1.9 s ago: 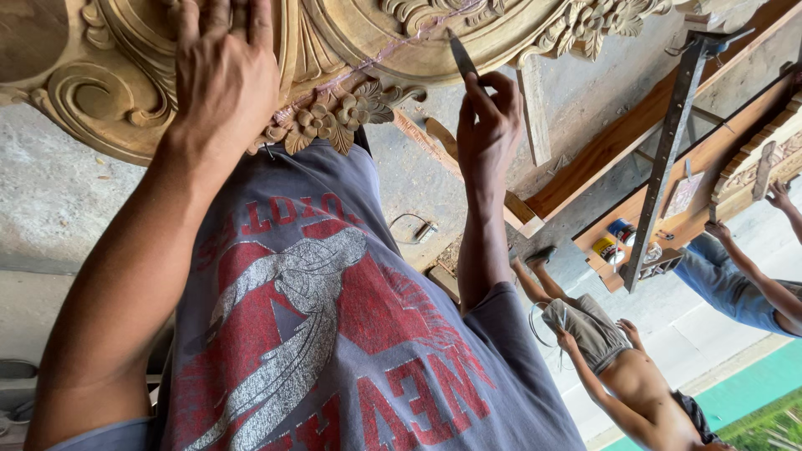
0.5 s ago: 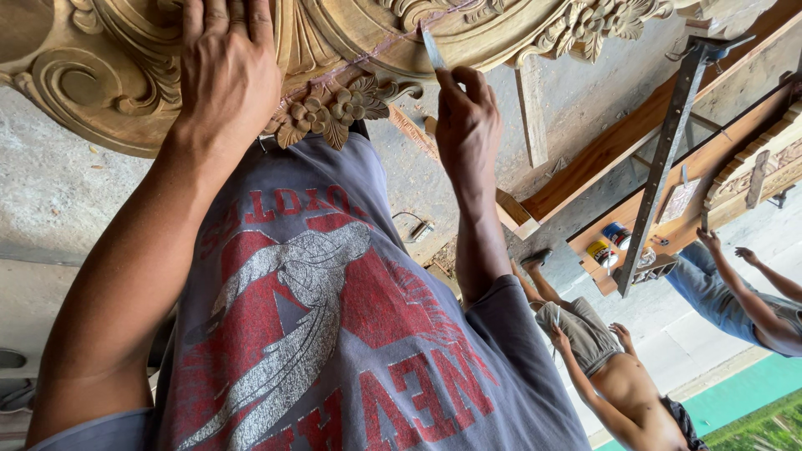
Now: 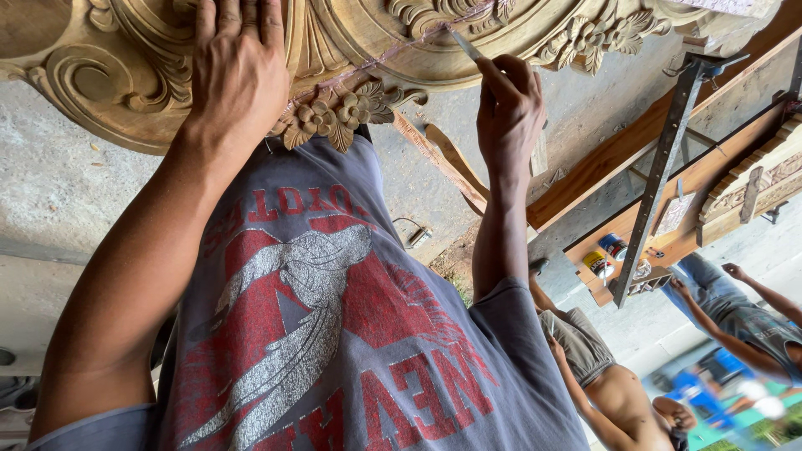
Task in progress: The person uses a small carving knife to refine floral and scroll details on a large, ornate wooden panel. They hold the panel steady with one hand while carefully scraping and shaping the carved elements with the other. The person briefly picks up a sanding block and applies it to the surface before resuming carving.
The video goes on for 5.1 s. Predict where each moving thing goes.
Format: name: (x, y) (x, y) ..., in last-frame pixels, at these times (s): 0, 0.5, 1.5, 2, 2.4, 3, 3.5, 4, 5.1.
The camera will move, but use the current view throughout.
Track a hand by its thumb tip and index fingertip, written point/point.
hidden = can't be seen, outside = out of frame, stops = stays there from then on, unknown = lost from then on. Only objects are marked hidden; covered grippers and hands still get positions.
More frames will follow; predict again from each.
small metal carving knife: (480, 60) (487, 56) (499, 42) (483, 40) (481, 47) (488, 40) (482, 56) (439, 74) (405, 90)
left hand: (285, 58)/outside (273, 49)/outside (274, 56)/outside (260, 50)/outside (265, 50)/outside (266, 46)/(263, 5) (264, 47)/(257, 5) (266, 50)/outside (268, 49)/outside
right hand: (490, 69)/(483, 60) (496, 68)/(487, 58) (512, 34)/(496, 36) (499, 32)/(483, 36) (492, 42)/(480, 43) (503, 39)/(507, 61) (504, 49)/(502, 79) (459, 76)/(448, 64) (397, 112)/(403, 91)

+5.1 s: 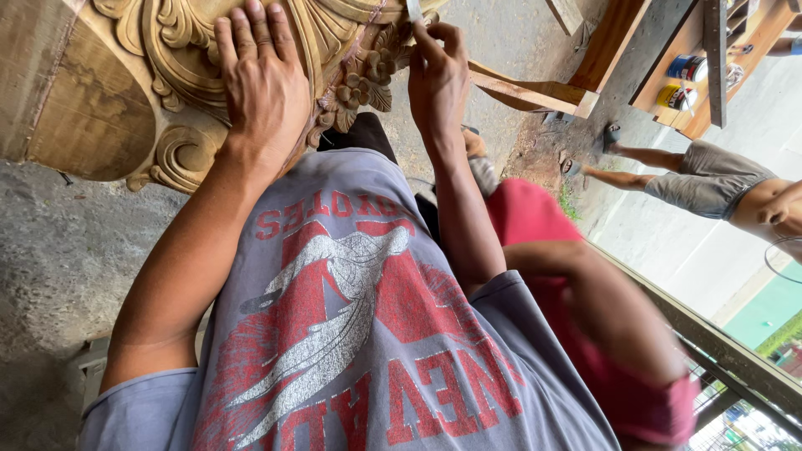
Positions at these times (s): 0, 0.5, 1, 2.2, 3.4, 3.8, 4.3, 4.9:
small metal carving knife: (416, 20) (411, 13) (395, 18) outside outside outside (462, 5) (470, 3)
left hand: (291, 56)/(267, 5) (292, 55)/(269, 5) (290, 56)/(269, 8) (299, 59)/(264, 8) (300, 53)/(264, 10) (297, 53)/(262, 10) (299, 45)/(264, 5) (299, 41)/(261, 2)
right hand: (419, 46)/(415, 22) (414, 40)/(409, 18) (406, 44)/(398, 31) outside outside outside (460, 29)/(459, 2) (477, 20)/(474, 6)

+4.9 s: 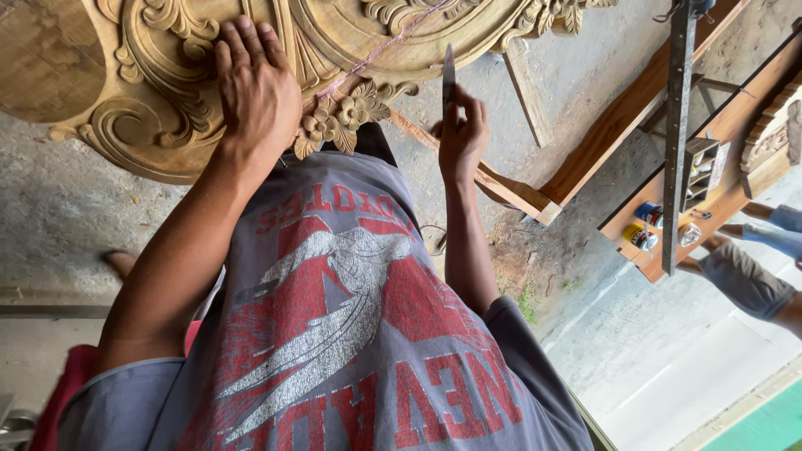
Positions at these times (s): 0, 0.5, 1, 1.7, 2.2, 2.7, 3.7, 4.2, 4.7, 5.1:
small metal carving knife: (449, 88) (478, 106) (484, 93) (468, 84) (463, 84) (467, 47) (476, 35) (469, 27) (476, 25) (468, 21)
left hand: (281, 63)/(257, 19) (280, 59)/(256, 21) (270, 62)/(255, 21) (271, 63)/(258, 22) (268, 78)/(261, 22) (263, 68)/(254, 6) (269, 71)/(253, 9) (264, 74)/(247, 18) stops
right hand: (451, 103)/(452, 92) (482, 111)/(485, 103) (481, 91)/(487, 86) (470, 81)/(467, 91) (466, 87)/(462, 82) (472, 53)/(466, 40) (484, 43)/(485, 19) (476, 52)/(471, 31) (486, 48)/(479, 26) (477, 45)/(471, 28)

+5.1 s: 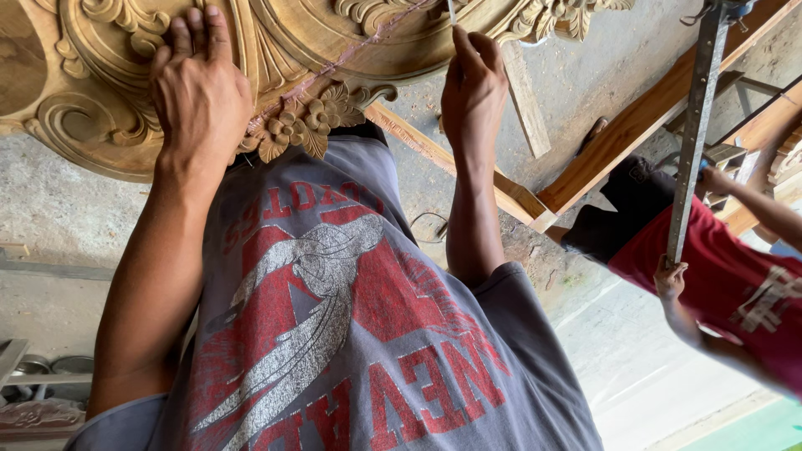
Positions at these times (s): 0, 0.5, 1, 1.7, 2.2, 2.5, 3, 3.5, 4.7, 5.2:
small metal carving knife: (454, 23) (444, 39) (452, 39) (439, 50) (440, 40) (425, 50) (449, 34) (467, 43) (432, 54) (449, 63)
right hand: (462, 51)/(456, 31) (447, 65)/(444, 40) (460, 64)/(454, 40) (443, 79)/(438, 48) (446, 66)/(441, 44) (424, 79)/(422, 53) (459, 54)/(453, 41) (477, 44)/(470, 32) (442, 73)/(428, 51) (464, 78)/(457, 63)

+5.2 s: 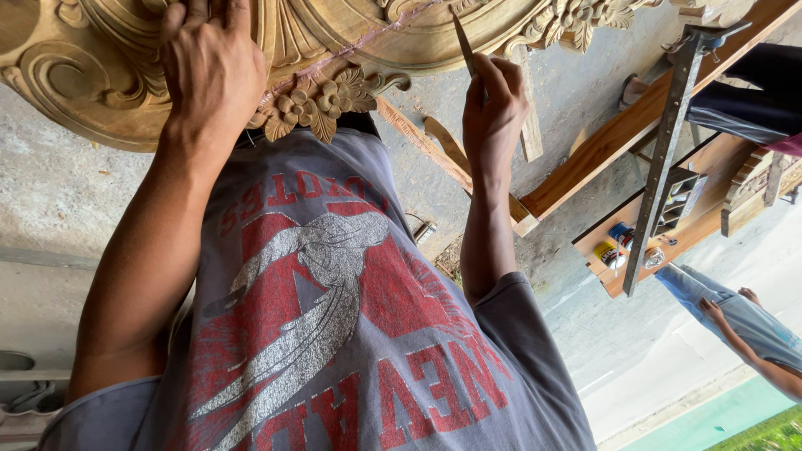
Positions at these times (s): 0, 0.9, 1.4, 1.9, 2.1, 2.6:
small metal carving knife: (469, 56) (469, 52) (452, 58) (417, 73) (411, 72) (369, 100)
left hand: (236, 38)/outside (229, 35)/outside (235, 37)/outside (237, 34)/outside (250, 36)/(230, 2) (247, 37)/outside
right hand: (481, 72)/(477, 57) (485, 55)/(479, 43) (466, 57)/(458, 49) (427, 75)/(420, 64) (421, 73)/(414, 60) (382, 109)/(373, 88)

